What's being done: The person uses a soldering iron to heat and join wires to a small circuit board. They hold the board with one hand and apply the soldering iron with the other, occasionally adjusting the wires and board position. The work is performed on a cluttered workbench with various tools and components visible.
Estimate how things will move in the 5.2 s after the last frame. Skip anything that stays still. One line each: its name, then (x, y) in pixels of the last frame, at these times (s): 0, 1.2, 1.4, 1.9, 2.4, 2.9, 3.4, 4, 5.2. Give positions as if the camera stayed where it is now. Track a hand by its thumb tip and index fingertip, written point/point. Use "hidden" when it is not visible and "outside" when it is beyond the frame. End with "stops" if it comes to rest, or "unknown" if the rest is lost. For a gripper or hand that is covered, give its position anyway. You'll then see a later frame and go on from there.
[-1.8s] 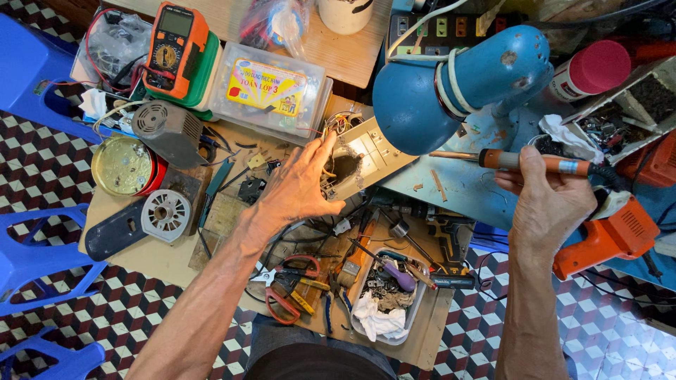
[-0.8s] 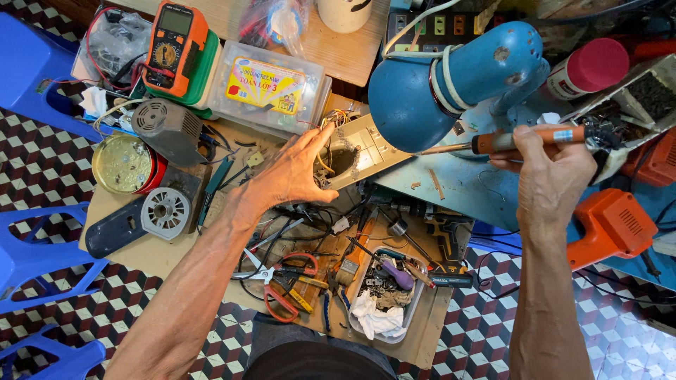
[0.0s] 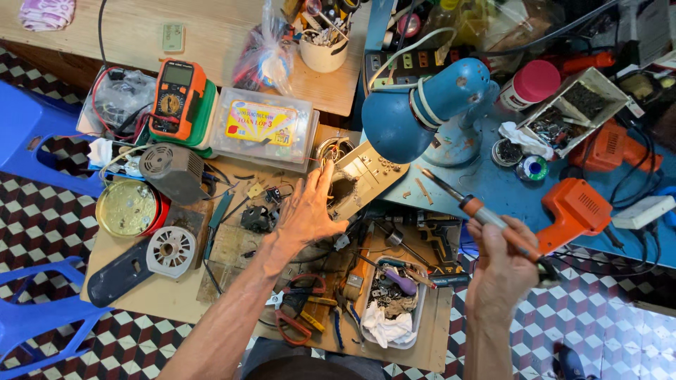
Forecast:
orange-handled soldering iron: (488, 218) (435, 202) (435, 201) (418, 187) (404, 187) (397, 188) (486, 237) (527, 307) (379, 300)
beige plastic housing with wiring: (362, 179) (369, 192) (361, 192) (367, 191) (368, 192) (369, 192) (365, 192) (382, 188) (373, 194)
left hand: (345, 224)/(327, 155) (345, 245)/(322, 179) (338, 254)/(306, 189) (339, 251)/(310, 186) (342, 245)/(314, 185) (342, 244)/(315, 185) (343, 231)/(320, 185) (423, 183)/(421, 169) (262, 340)/(256, 331)
right hand: (494, 227)/(510, 217) (425, 208)/(442, 205) (423, 210)/(441, 205) (402, 190)/(419, 182) (381, 190)/(390, 182) (377, 191)/(382, 178) (481, 245)/(496, 241) (548, 316)/(548, 312) (393, 301)/(390, 298)

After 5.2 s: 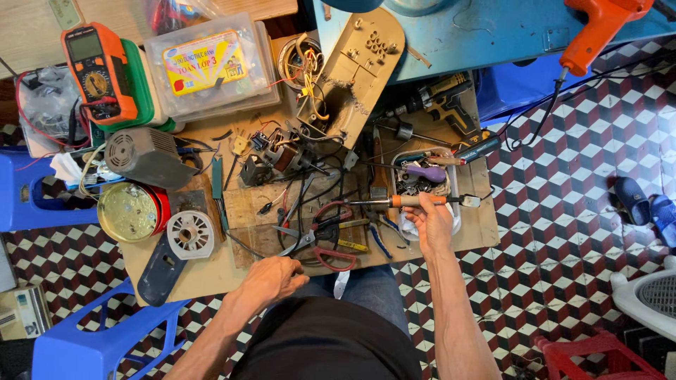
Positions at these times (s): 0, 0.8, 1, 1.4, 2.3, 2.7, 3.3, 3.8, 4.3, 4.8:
left hand: (305, 279)/(297, 273) (289, 292)/(283, 280) (288, 292)/(283, 278) (294, 285)/(288, 271) (271, 254)/(270, 246) (259, 241)/(251, 226) (290, 184)/(299, 191) (337, 163)/(334, 163) (395, 122)/(355, 50) (360, 122)/(324, 37)
right hand: (423, 194)/(419, 193) (436, 194)/(427, 187) (428, 193)/(420, 186) (428, 191)/(423, 190) (458, 196)/(458, 188) (415, 176)/(414, 165) outside (431, 59)/(438, 50) (449, 42)/(455, 39) (459, 38)/(461, 37)

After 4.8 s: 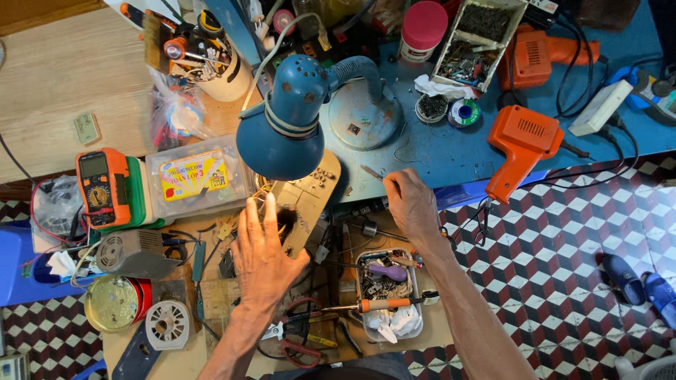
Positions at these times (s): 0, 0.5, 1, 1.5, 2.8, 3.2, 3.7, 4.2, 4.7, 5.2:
orange soldering gun: (523, 141) (523, 141) (523, 141) (523, 141) (528, 136) (572, 153) (421, 218) (380, 178) stops
thin solder wire: hidden hidden hidden (340, 223) (251, 221) (265, 180) (285, 174) stops
left hand: (303, 253)/(267, 196) (299, 249)/(257, 193) (309, 255)/(275, 199) (284, 256)/(257, 226) (248, 226)/(255, 221) (264, 185)/(267, 182) (283, 180)/(285, 178) stops
right hand: (389, 182)/(391, 180) (383, 180)/(385, 175) (354, 191)/(358, 189) (336, 225)/(338, 222) (481, 168)/(517, 169) (523, 201)/(534, 188) (352, 248)/(363, 236) (322, 208)/(332, 204) stops

